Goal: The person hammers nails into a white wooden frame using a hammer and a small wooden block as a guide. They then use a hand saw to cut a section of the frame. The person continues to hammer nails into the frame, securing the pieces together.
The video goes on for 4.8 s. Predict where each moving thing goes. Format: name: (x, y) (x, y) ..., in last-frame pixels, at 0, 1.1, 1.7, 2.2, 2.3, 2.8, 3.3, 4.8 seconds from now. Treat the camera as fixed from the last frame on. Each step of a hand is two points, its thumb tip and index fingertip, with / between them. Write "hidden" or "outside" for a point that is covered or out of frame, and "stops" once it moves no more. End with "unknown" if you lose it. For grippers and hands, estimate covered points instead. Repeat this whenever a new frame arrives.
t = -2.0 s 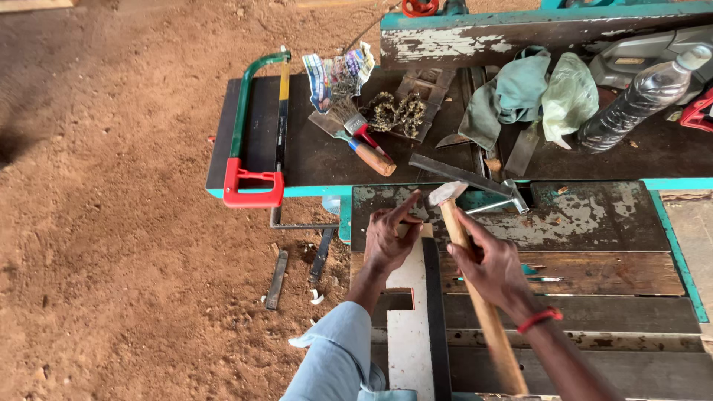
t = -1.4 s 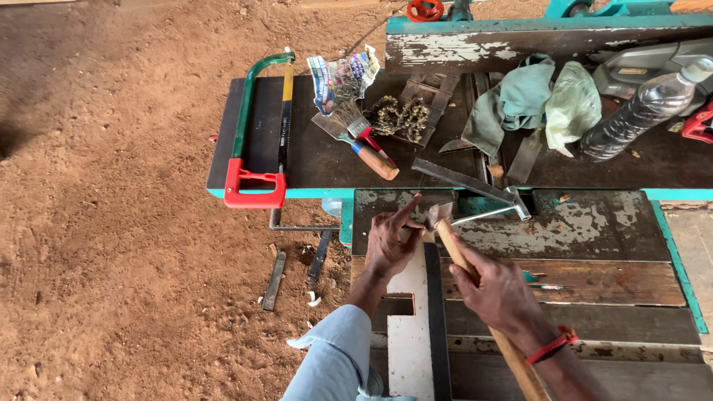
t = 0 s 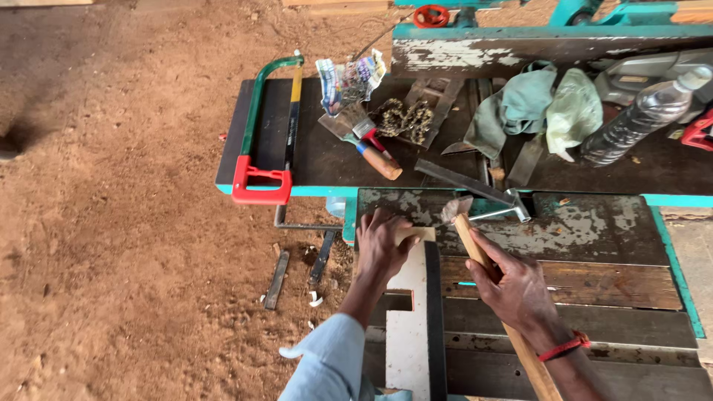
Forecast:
hammer with wooden handle: (497, 292) (485, 299) (604, 285) (593, 251) stops
white notched wooden frame: (419, 312) (427, 314) (420, 317) (403, 306) (400, 305) (406, 304) (400, 268) (400, 268)
long black strip: (462, 182) (462, 182) (462, 182) (450, 170) (451, 167) (449, 202) (468, 173) (426, 150)
teal cloth rag: (516, 106) (516, 106) (516, 106) (516, 106) (516, 106) (516, 106) (516, 106) (537, 78)
left hand: (415, 243)/(405, 227) (418, 231)/(410, 221) (441, 276)/(386, 224) (419, 269)/(367, 228) (414, 261)/(365, 226) (390, 232)/(376, 211) (430, 161)/(446, 149) (434, 114)/(432, 92)
right hand: (470, 266)/(473, 230) (457, 269)/(456, 238) (590, 265)/(606, 243) (461, 183)/(461, 163) (461, 183)/(455, 167) (456, 204)/(437, 199) (491, 171)/(481, 189) (558, 58)/(564, 49)

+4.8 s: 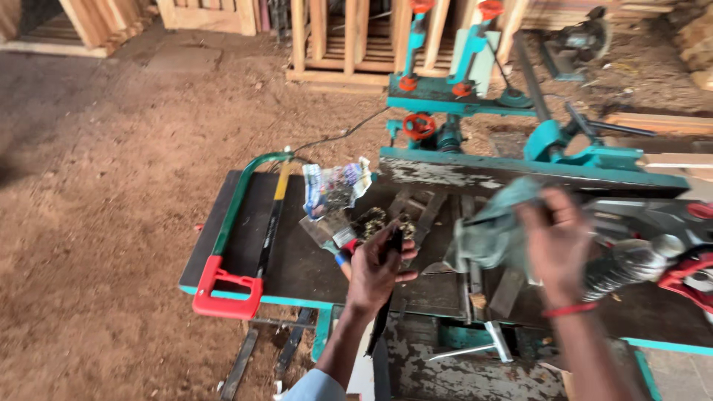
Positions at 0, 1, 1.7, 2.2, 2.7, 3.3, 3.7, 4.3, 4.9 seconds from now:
long black strip: (385, 290) (390, 344) (372, 357) (365, 353) (371, 350) (366, 349) (365, 339) (363, 350) (370, 354)
teal cloth rag: (499, 226) (438, 265) (410, 273) (411, 278) (416, 280) (409, 292) (402, 291) (400, 303) (407, 295)
left hand: (397, 246)/(398, 220) (392, 249)/(398, 226) (380, 275)/(354, 236) (368, 274)/(367, 241) (377, 277)/(379, 248) (361, 257)/(371, 234) (348, 251)/(360, 239) (354, 269)/(369, 250) (362, 246)/(384, 244)
right hand: (519, 210)/(524, 203) (412, 311)/(394, 283) (395, 333)/(382, 308) (381, 343)/(370, 319) (389, 316)/(376, 293) (379, 338)/(367, 324) (377, 337)/(364, 326) (373, 308)/(359, 290) (390, 337)/(379, 319)

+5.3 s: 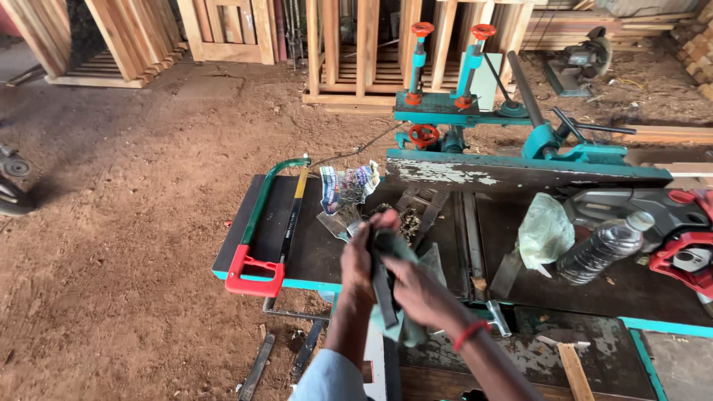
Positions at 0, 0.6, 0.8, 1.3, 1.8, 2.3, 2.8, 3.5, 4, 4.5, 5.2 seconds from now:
long black strip: (380, 281) (379, 276) (383, 282) (366, 289) (386, 271) (395, 283) (383, 286) (385, 285) (385, 287) (374, 288) (368, 293)
teal cloth rag: (412, 278) (410, 280) (408, 280) (473, 247) (498, 224) stops
left hand: (361, 221)/(382, 212) (369, 213)/(390, 205) (378, 223)/(398, 225) (357, 230)/(375, 238) (356, 236)/(369, 239) (343, 286)/(345, 278) (352, 297)/(354, 290) (359, 297)/(357, 275) (357, 299)/(357, 278) (346, 300)/(345, 292) (346, 303)/(338, 301)
right hand: (389, 278)/(374, 261) (396, 268)/(385, 255) (399, 259)/(390, 232) (542, 171)/(517, 169) (402, 256)/(395, 260) (412, 296)/(409, 276) (402, 304)/(397, 283) (402, 298)/(396, 280) (400, 298)/(396, 284) (386, 297)/(387, 285) (381, 296)/(388, 295)

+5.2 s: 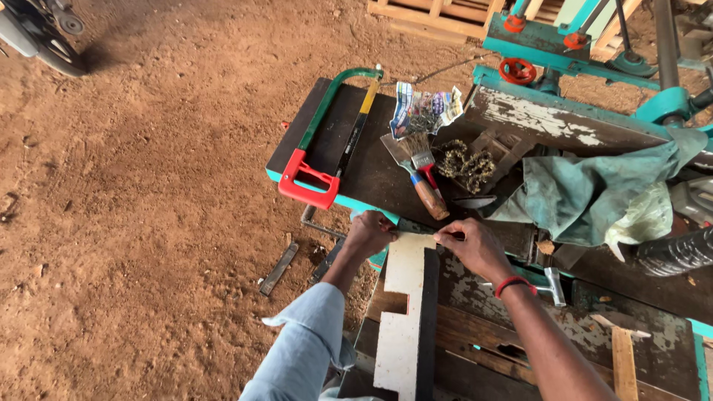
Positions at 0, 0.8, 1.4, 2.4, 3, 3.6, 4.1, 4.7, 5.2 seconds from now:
white notched wooden frame: (412, 315) (412, 315) (412, 315) (412, 315) (412, 315) (404, 367) outside outside outside
long black strip: (421, 232) (421, 235) (419, 237) (418, 239) (422, 240) (421, 275) (430, 314) (439, 363) (442, 359)
metal T-shaped socket wrench: (544, 288) (544, 288) (544, 288) (544, 288) (544, 288) (539, 302) (541, 319) stops
left hand: (394, 237)/(385, 233) (395, 238)/(389, 230) (395, 242)/(384, 236) (390, 242)/(386, 242) (396, 254)/(386, 236) (396, 274)/(386, 268) (405, 306)/(395, 303) (414, 357)/(400, 349) (419, 346)/(405, 336)
right hand: (437, 238)/(443, 238) (434, 240)/(436, 237) (432, 246)/(438, 241) (430, 245)/(438, 242) (430, 247)/(438, 244) (430, 280)/(439, 280) (440, 322)/(448, 319) (453, 371)/(458, 374) (454, 371)/(461, 370)

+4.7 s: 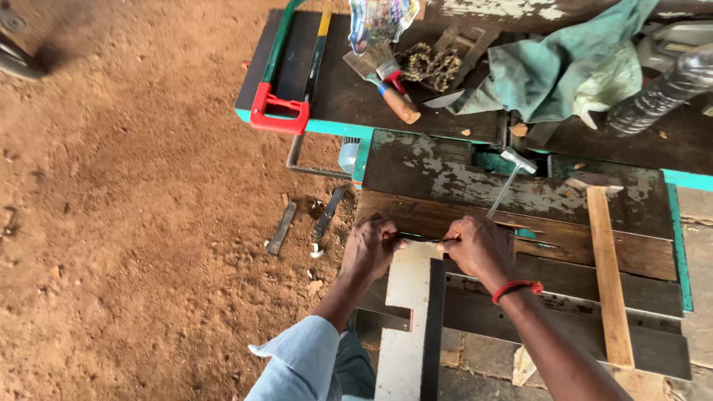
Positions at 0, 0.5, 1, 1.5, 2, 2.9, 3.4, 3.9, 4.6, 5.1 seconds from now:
long black strip: (429, 239) (432, 237) (438, 234) (452, 248) (449, 245) (461, 251) stops
left hand: (406, 241)/(393, 237) (410, 234)/(396, 228) (403, 245)/(406, 227) (425, 279)/(434, 249) (422, 273)/(431, 248) (427, 274)/(432, 235) (428, 275)/(434, 238) (428, 275)/(436, 239) (426, 278)/(431, 245) (431, 279)/(428, 223)
right hand: (442, 242)/(447, 243) (443, 242)/(450, 241) (442, 239)/(450, 234) (444, 242)/(448, 236) (440, 232)/(442, 231) (441, 240)/(439, 235) (448, 236)/(443, 233) (447, 235)/(441, 229) (449, 231)/(446, 227) (591, 250)/(623, 239)

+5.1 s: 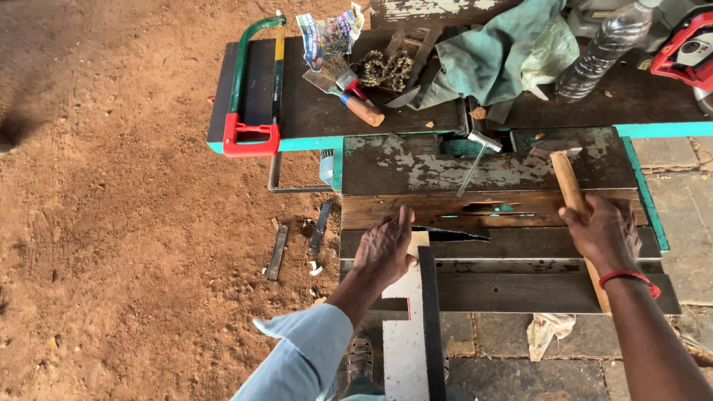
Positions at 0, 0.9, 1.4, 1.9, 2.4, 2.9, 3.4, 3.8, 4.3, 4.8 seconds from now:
hammer with wooden handle: (585, 223) (481, 276) (467, 278) (464, 290) (466, 280) (466, 272) (472, 275) (478, 278) (480, 300) (466, 282)
long black strip: (443, 235) (436, 231) (430, 233) (457, 239) (464, 234) (435, 232) (438, 233) (437, 232) (446, 230) (455, 228)
left hand: (417, 262)/(405, 211) (410, 250)/(407, 210) (408, 249)/(405, 203) (408, 251)/(406, 209) (407, 248)/(408, 215) (406, 244)/(409, 214) (408, 243)/(406, 213) (405, 244)/(408, 207) (405, 248)/(413, 205) (379, 244)/(410, 206)
right hand: (559, 211)/(586, 196) (468, 287)/(468, 246) (457, 286)/(454, 247) (455, 288)/(449, 249) (454, 283)/(448, 242) (456, 280)/(456, 242) (463, 280)/(465, 243) (469, 284)/(468, 247) (475, 310)/(445, 280) (459, 288)/(456, 253)

